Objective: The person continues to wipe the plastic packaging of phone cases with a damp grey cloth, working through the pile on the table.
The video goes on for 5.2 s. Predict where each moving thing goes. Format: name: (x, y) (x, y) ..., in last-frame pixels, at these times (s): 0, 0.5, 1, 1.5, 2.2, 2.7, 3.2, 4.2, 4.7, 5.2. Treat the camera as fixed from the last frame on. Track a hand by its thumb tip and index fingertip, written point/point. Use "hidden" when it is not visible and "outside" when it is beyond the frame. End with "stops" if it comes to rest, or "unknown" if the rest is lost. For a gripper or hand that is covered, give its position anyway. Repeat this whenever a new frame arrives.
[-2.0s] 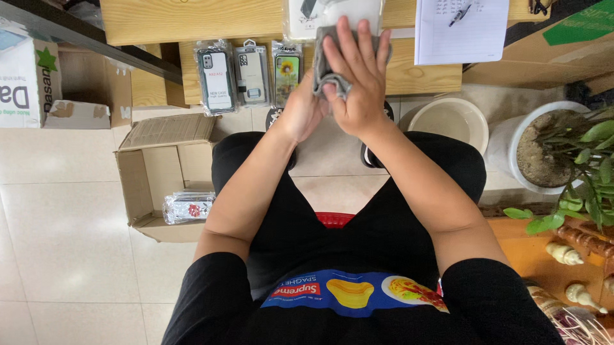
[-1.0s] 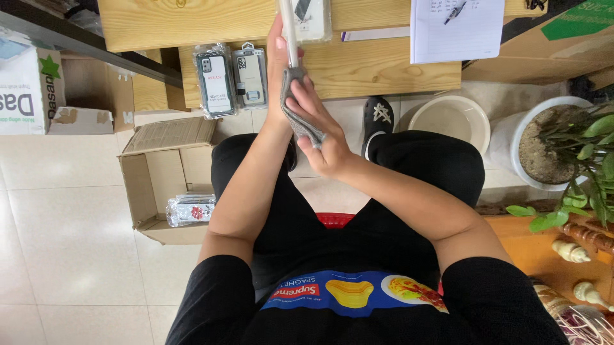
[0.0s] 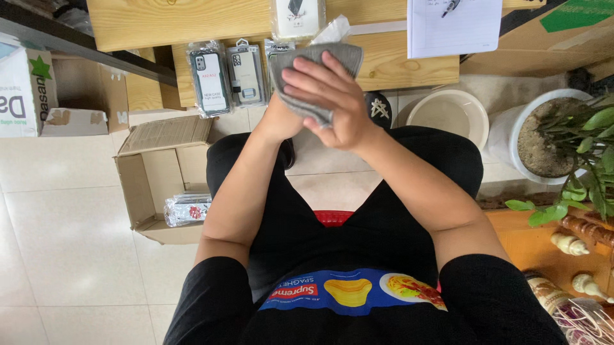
grey cloth: (315, 75) (322, 72) (358, 64) (323, 62) (364, 49) (319, 55) (325, 52) (357, 53) (312, 62) (320, 63)
clear white phone case in plastic packaging: (321, 67) (317, 99) (314, 95) (310, 103) (316, 94) (312, 108) (308, 109) (313, 101) (311, 109) (308, 106)
left hand: (328, 99)/(326, 67) (325, 100)/(331, 96) (311, 104)/(312, 60) (326, 104)/(328, 92) (311, 108)/(321, 41) (314, 111)/(319, 81) (310, 113)/(314, 80) (314, 86)/(309, 38) (313, 100)/(317, 58) (309, 99)/(302, 36)
right hand: (302, 120)/(286, 92) (318, 108)/(296, 92) (367, 54)/(348, 35) (308, 107)/(297, 69) (376, 41)/(371, 61) (317, 104)/(298, 66) (331, 94)/(311, 64) (384, 40)/(380, 42) (320, 101)/(300, 70) (330, 94)/(310, 67)

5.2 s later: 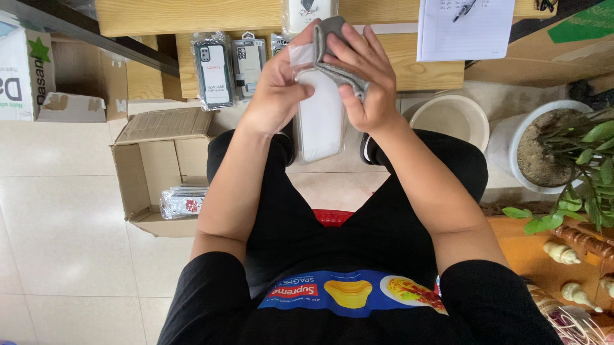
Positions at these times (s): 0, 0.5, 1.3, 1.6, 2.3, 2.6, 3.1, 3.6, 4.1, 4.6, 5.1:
grey cloth: (336, 58) (372, 56) (366, 57) (327, 59) (365, 41) (377, 38) (310, 88) (376, 32) (379, 53) (354, 47) (391, 49)
clear white phone case in plastic packaging: (319, 102) (315, 79) (307, 61) (313, 66) (342, 93) (288, 54) (308, 42) (357, 88) (314, 53) (330, 67) (343, 56)
left hand: (321, 94)/(318, 29) (317, 59)/(324, 46) (292, 44)/(300, 33) (283, 37)/(306, 41) (344, 121)/(352, 49) (274, 44)/(296, 27) (275, 42)/(321, 42) (358, 95)/(368, 61) (308, 45)/(307, 24) (336, 70)/(317, 34) (332, 77)/(333, 54)
right hand: (345, 90)/(325, 61) (384, 83)/(359, 42) (395, 39)/(394, 72) (311, 118)/(297, 71) (377, 45)/(365, 21) (378, 55)/(363, 24) (292, 136)/(282, 94) (378, 54)/(374, 7) (395, 67)/(380, 25) (355, 77)/(349, 38) (427, 31)/(418, 27)

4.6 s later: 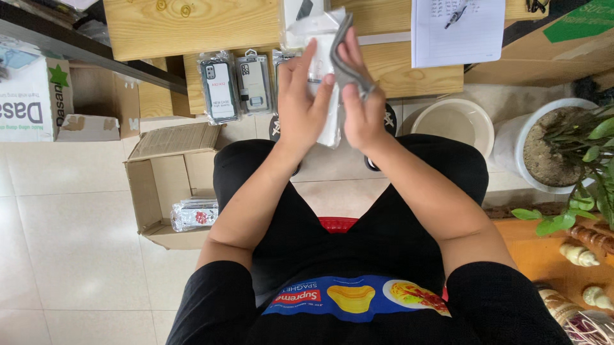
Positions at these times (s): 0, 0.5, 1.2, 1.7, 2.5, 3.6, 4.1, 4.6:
grey cloth: (345, 59) (385, 58) (354, 49) (415, 40) (425, 43) (401, 52) (421, 35) (424, 21)
clear white phone case in plastic packaging: (324, 79) (339, 69) (345, 82) (362, 75) (313, 3) outside stops
sunflower phone case in plastic packaging: (281, 65) (281, 65) (281, 65) (281, 65) (281, 65) (281, 65) (261, 22) (280, 38)
left hand: (331, 81)/(311, 49) (328, 88)/(328, 66) (336, 100)/(352, 69) (339, 110)/(343, 61) (296, 8)/outside (332, 80)/(324, 83) (268, 58)/(259, 78) (290, 67)/(291, 73)
right hand: (348, 87)/(341, 51) (417, 41)/(410, 37) (339, 86)/(342, 40) (461, 14)/(430, 4) (483, 14)/(457, 1) (437, 26)/(427, 27) (462, 10)/(471, 15) outside/(469, 30)

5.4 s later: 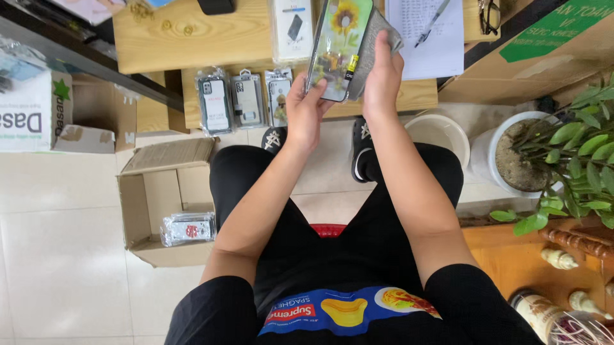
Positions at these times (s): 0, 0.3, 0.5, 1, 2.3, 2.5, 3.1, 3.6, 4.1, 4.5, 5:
grey cloth: (372, 53) (363, 67) (375, 69) (320, 77) (332, 89) (306, 107) (308, 127) (334, 109) (333, 108) (371, 78) (313, 122)
sunflower phone case in plastic packaging: (339, 46) (327, 78) (317, 76) (297, 114) (322, 107) (302, 87) (256, 67) (292, 65) (277, 70) (315, 82) (270, 68)
left hand: (325, 86)/(322, 83) (332, 115)/(328, 80) (324, 113)/(320, 67) (278, 92)/(313, 71) (286, 90)/(328, 77) (267, 78)/(285, 61) (216, 67)/(230, 40) (316, 83)/(310, 104) (308, 86)/(301, 72) (333, 107)/(330, 92) (299, 84)/(298, 84)
right hand: (384, 41)/(388, 46) (353, 72)/(344, 71) (400, 63)/(402, 69) (298, 132)/(291, 87) (303, 136)/(299, 91) (281, 151)/(273, 118) (350, 109)/(322, 104) (347, 117)/(340, 96) (339, 119)/(331, 87) (392, 85)/(371, 48) (321, 128)/(309, 113)

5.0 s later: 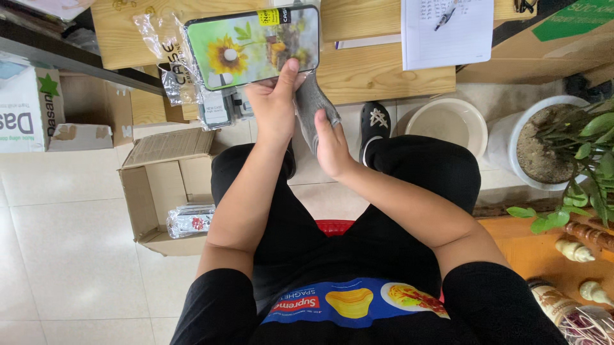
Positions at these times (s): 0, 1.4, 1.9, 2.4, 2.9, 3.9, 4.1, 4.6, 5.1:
grey cloth: (315, 107) (323, 80) (381, 46) (314, 99) (356, 60) (344, 72) (366, 55) (300, 132) (331, 87)
sunflower phone case in plastic packaging: (251, 48) (288, 62) (343, 94) (294, 55) (341, 102) (333, 96) (351, 102) (279, 68) (314, 74)
left hand: (296, 66)/(296, 67) (288, 77)/(292, 50) (339, 111)/(350, 86) (281, 71)/(305, 56) (344, 110)/(350, 81) (333, 101)/(340, 68) (351, 119)/(355, 79) (268, 64)/(264, 33) (319, 94)/(310, 55)
right hand: (323, 113)/(311, 97) (323, 110)/(325, 69) (389, 57)/(385, 38) (299, 143)/(287, 105) (343, 83)/(345, 38) (345, 100)/(339, 55) (370, 77)/(362, 33) (300, 162)/(295, 122) (332, 120)/(329, 74)

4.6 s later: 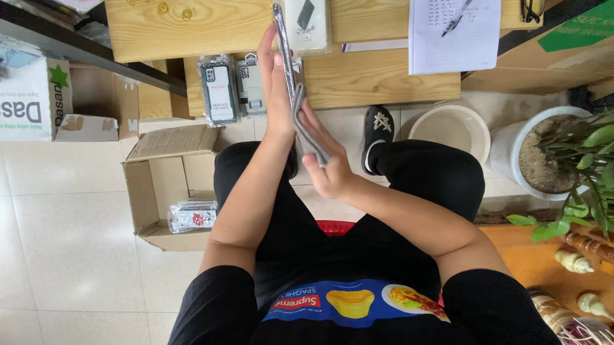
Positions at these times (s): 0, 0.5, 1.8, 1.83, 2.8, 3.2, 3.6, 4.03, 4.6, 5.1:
grey cloth: (307, 129) (339, 86) (330, 85) (333, 84) (352, 71) (316, 101) (357, 58) (331, 82) (332, 79) (368, 61)
sunflower phone case in plastic packaging: (288, 67) (323, 73) (320, 83) (321, 84) (304, 79) (314, 70) (337, 109) (328, 121) (324, 125) (318, 104)
left hand: (278, 62)/(275, 33) (327, 93)/(319, 55) (317, 105)/(330, 78) (319, 104)/(332, 74) (284, 66)/(299, 49) (274, 70)/(305, 46) (335, 118)/(344, 70) (340, 104)/(344, 85) (331, 123)/(329, 109) (322, 104)/(313, 45)
right hand: (306, 159)/(302, 120) (339, 119)/(337, 73) (318, 130)/(314, 85) (321, 127)/(318, 83) (340, 115)/(341, 69) (287, 146)/(284, 103) (358, 84)/(346, 44) (323, 123)/(304, 90) (336, 105)/(314, 85) (371, 84)/(359, 47)

